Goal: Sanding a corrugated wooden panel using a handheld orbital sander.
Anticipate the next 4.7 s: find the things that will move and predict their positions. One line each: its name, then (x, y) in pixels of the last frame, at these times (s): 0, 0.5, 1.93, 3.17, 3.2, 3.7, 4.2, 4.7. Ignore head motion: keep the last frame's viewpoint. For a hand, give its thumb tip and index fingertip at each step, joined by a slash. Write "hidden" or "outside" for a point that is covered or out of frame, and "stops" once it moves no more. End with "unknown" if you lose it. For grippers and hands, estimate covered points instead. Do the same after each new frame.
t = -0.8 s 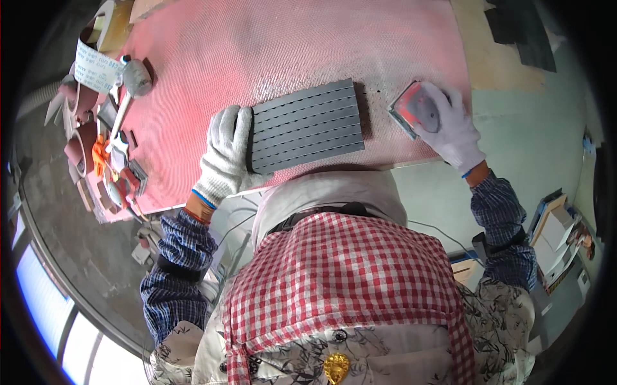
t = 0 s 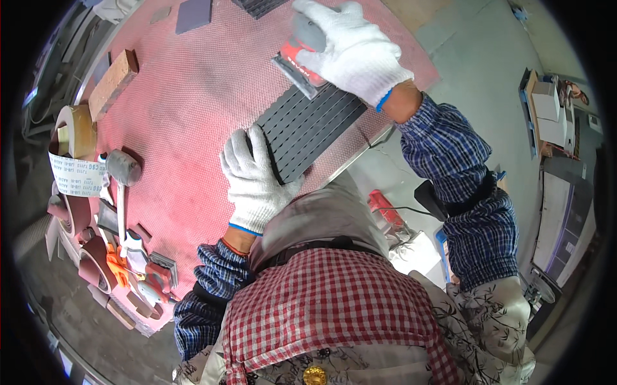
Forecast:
red and gray orbital sander: (305, 56) (302, 63) (312, 135) (294, 75) (299, 70) (312, 123) (309, 105) (310, 112)
stack of dark gray corrugated panels: (307, 125) (305, 124) (302, 117) (301, 121) (301, 121) (298, 117) (280, 130) (278, 129)
left hand: (297, 176)/(256, 126) (297, 174)/(254, 122) (302, 173)/(253, 120) (301, 170)/(252, 119) (300, 170)/(252, 119) (298, 171)/(252, 118) (297, 179)/(226, 136) (209, 141)/(214, 125)
right hand: (303, 56)/(310, 10) (297, 61)/(299, 15) (324, 143)/(318, 87) (295, 73)/(299, 21) (299, 71)/(303, 19) (324, 131)/(316, 78) (329, 109)/(298, 55) (351, 109)/(285, 96)

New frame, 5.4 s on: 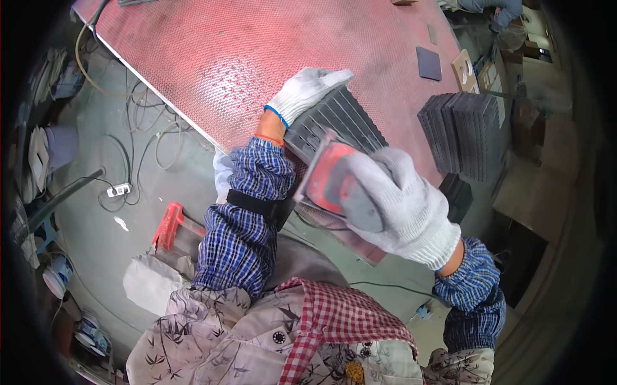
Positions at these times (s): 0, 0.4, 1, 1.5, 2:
red and gray orbital sander: (338, 184) (320, 176) (322, 178) (371, 178) (354, 164)
left hand: (348, 75)/(339, 91) (356, 77)/(341, 89) (360, 77)/(346, 88) (355, 76)/(340, 87) (360, 80)/(344, 97)
right hand: (358, 215)/(349, 161) (345, 212)/(326, 150) (348, 213)/(329, 150) (383, 216)/(396, 156) (370, 207)/(375, 135)

